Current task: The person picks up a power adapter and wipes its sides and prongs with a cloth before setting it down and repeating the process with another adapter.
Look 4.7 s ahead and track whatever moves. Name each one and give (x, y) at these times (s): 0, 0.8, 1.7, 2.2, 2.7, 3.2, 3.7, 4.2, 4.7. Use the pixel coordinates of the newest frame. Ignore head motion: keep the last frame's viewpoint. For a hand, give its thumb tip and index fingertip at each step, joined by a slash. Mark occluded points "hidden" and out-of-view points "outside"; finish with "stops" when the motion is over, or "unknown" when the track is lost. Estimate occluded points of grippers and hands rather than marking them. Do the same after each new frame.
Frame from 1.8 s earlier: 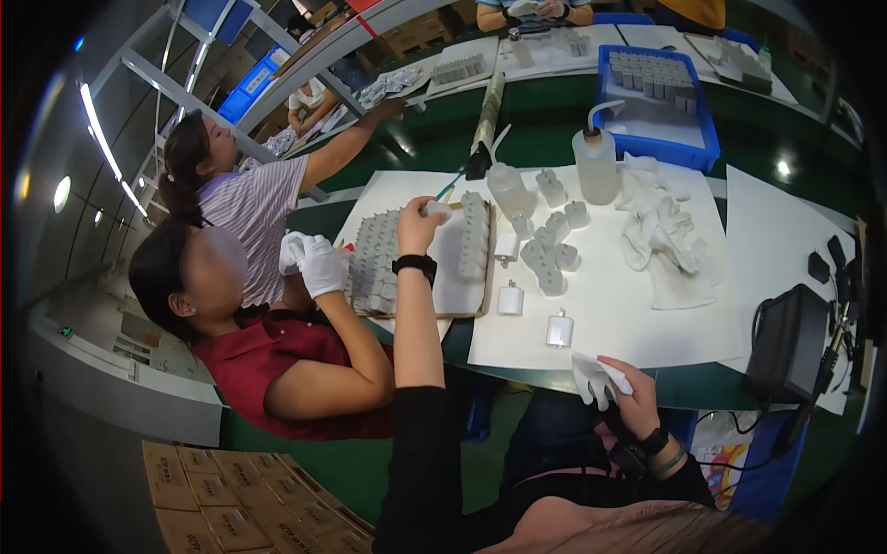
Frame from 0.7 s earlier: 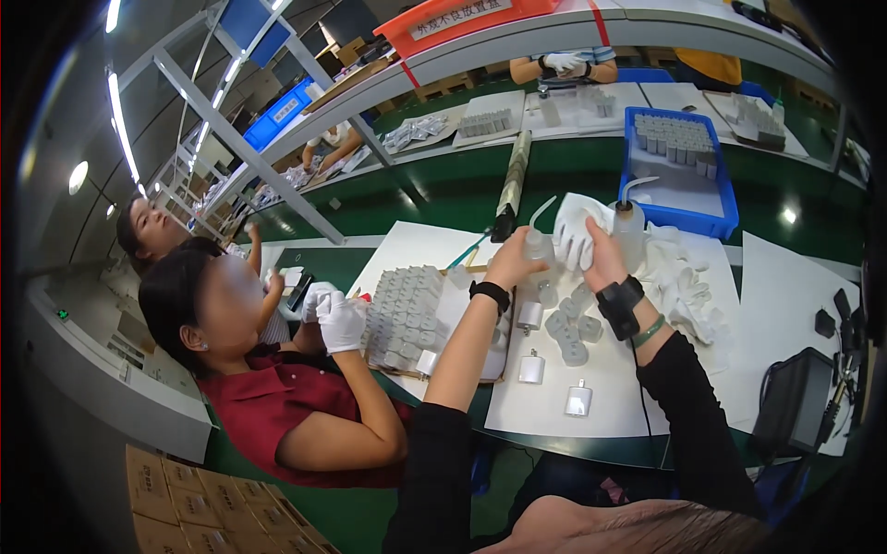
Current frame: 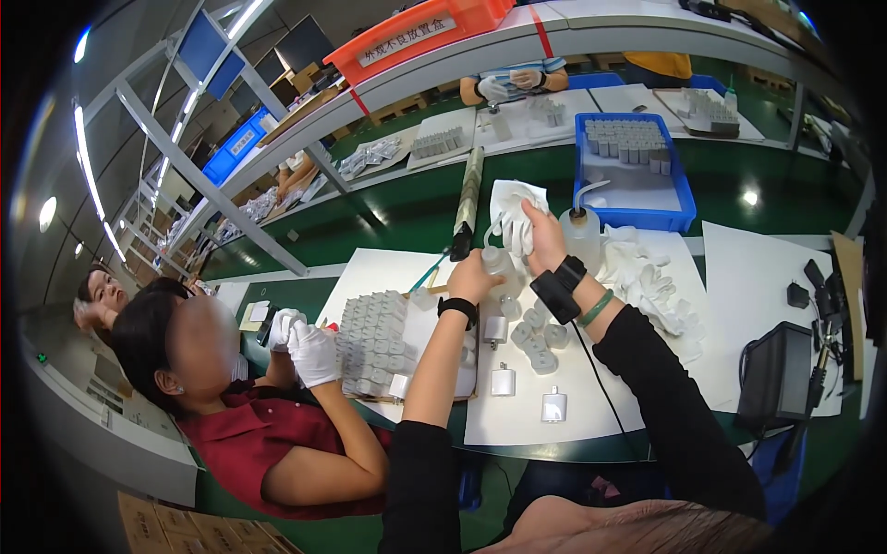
white glove used as cloth: (516, 215) (602, 268) (600, 413) (581, 441) (635, 399) (584, 416) (618, 444) (574, 435) (617, 436)
white power adapter: hidden (460, 291) (529, 430) (529, 393) (528, 370) (536, 380) (549, 396) (544, 408) (538, 419)
left hand: (504, 281)/(484, 256) (472, 304)/(456, 279) (544, 437)/(536, 407) (576, 438)/(576, 421) (526, 378)/(534, 373) (565, 352)/(586, 359) (526, 388)/(563, 385) (550, 423)/(571, 408) (524, 412)/(543, 392)
right hand: (524, 200)/(514, 193) (630, 264)/(613, 254) (601, 425)/(595, 402) (581, 444)/(569, 424) (610, 408)/(611, 378) (581, 423)/(575, 400) (640, 431)/(622, 424) (576, 457)/(561, 436) (627, 431)/(609, 421)

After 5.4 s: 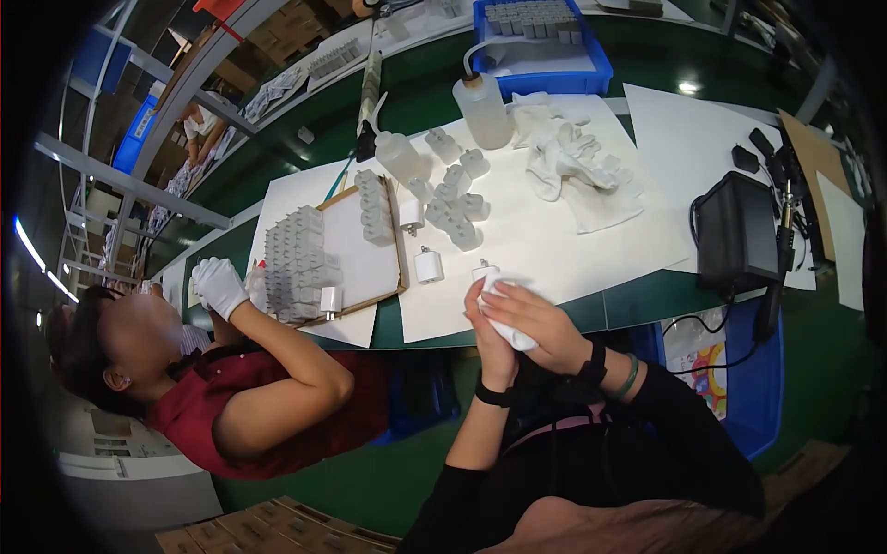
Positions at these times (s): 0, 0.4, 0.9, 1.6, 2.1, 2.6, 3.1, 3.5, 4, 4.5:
white glove used as cloth: (510, 319) (522, 350) (512, 305) (564, 297) (507, 309) (553, 267) (520, 313) (522, 309) (502, 381) (542, 301)
white power adapter: (477, 295) (479, 294) (500, 325) (492, 313) (488, 308) (484, 303) (488, 318) (498, 312) (481, 298) (490, 319)
right hand: (509, 330)/(488, 306) (530, 363)/(507, 348) (532, 314)/(515, 285) (575, 301)/(559, 274) (513, 337)/(494, 312) (547, 294)/(533, 269) (529, 326)/(521, 299) (527, 322)/(522, 297) (519, 380)/(504, 359) (542, 309)/(533, 281)

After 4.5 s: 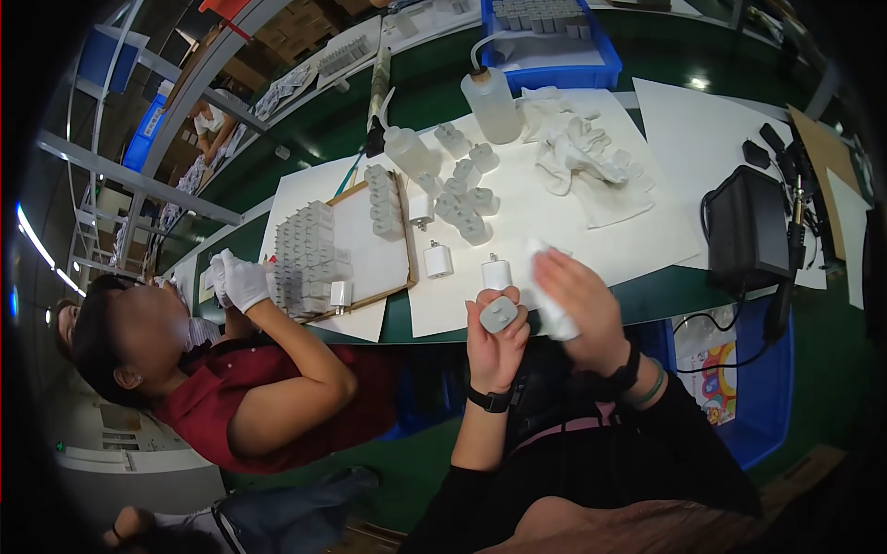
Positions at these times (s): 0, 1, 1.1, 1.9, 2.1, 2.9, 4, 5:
white glove used as cloth: (550, 298) (523, 354) (526, 352) (576, 313) (576, 310) (582, 308) (545, 344) (573, 289)
white power adapter: (499, 316) (486, 301) (487, 301) (427, 268) (376, 215) hidden hidden hidden
white power adapter: (388, 229) (388, 229) (388, 229) (388, 229) (388, 228) (387, 227) (483, 303) (487, 301)
left hand: (467, 302)/(494, 299) (476, 307)/(474, 291) (479, 307)/(476, 290) (447, 285)/(416, 252) (391, 224)/(361, 208) (387, 227)/(362, 227) (503, 307)/(494, 281) (457, 292)/(488, 283)
right hand: (551, 306)/(542, 277) (533, 340)/(523, 311) (536, 340)/(525, 313) (588, 314)/(567, 304) (591, 299)/(573, 290) (597, 292)/(579, 282) (556, 341)/(536, 325) (579, 296)/(564, 278)

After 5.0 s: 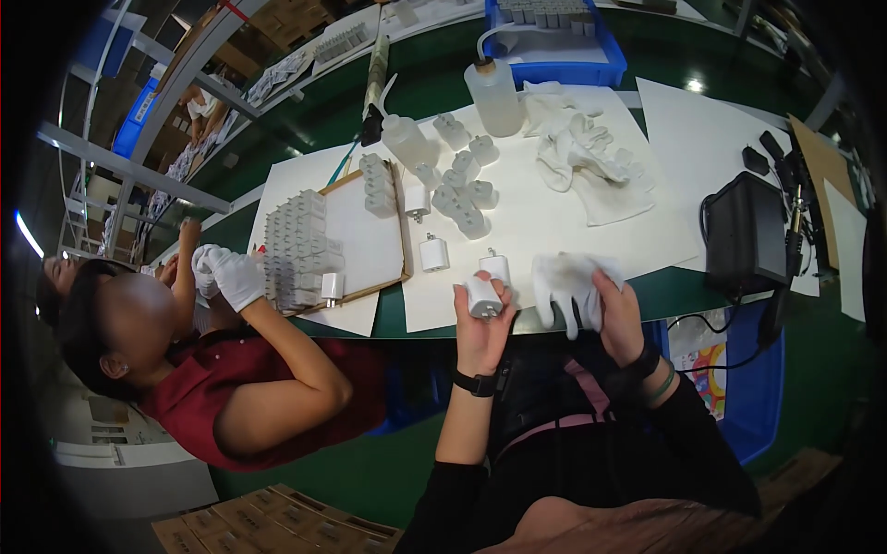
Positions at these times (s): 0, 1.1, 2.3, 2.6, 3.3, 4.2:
white glove used as cloth: (572, 287) (562, 280) (535, 316) (557, 274) (570, 272) (545, 312)
white power adapter: (484, 296) (500, 310) (487, 296) (495, 298) (483, 309) (517, 322)
left hand: (454, 286)/(486, 278) (473, 287)/(510, 288) (469, 296)/(481, 279) (471, 300)/(486, 281) (458, 305)/(479, 290) (496, 310)/(520, 302)
right hand: (578, 294)/(564, 275) (563, 293)/(538, 271) (541, 326)/(528, 298) (560, 292)/(550, 262) (572, 298)/(558, 273) (551, 319)/(535, 304)

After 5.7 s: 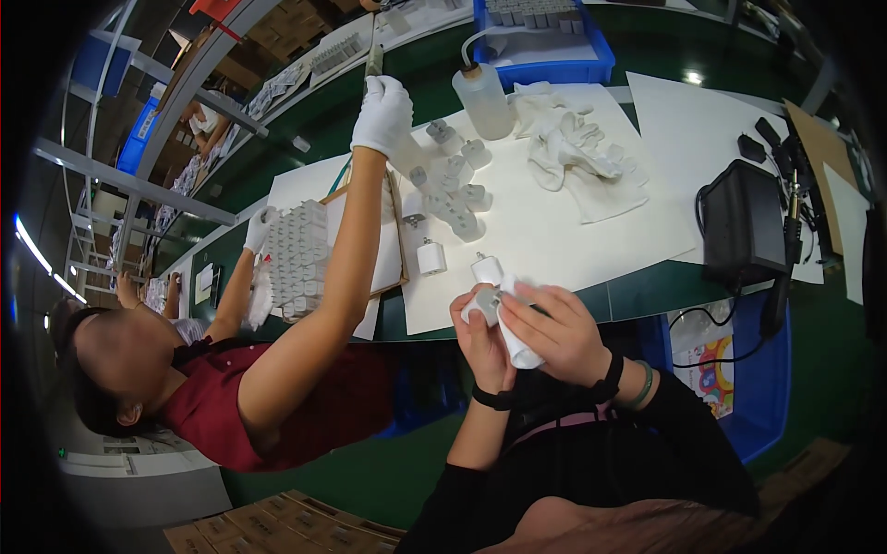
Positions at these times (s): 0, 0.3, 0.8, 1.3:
white glove used as cloth: (518, 332) (564, 322) (522, 300) (569, 278)
white power adapter: (482, 305) (494, 299) (503, 298) (512, 296)
left hand: (468, 311)/(475, 292) (470, 298)/(484, 271) (491, 303)/(495, 279) (485, 309)/(498, 280)
right hand: (522, 341)/(509, 316) (576, 321)/(559, 303) (530, 336)/(512, 322) (566, 295)/(553, 266)

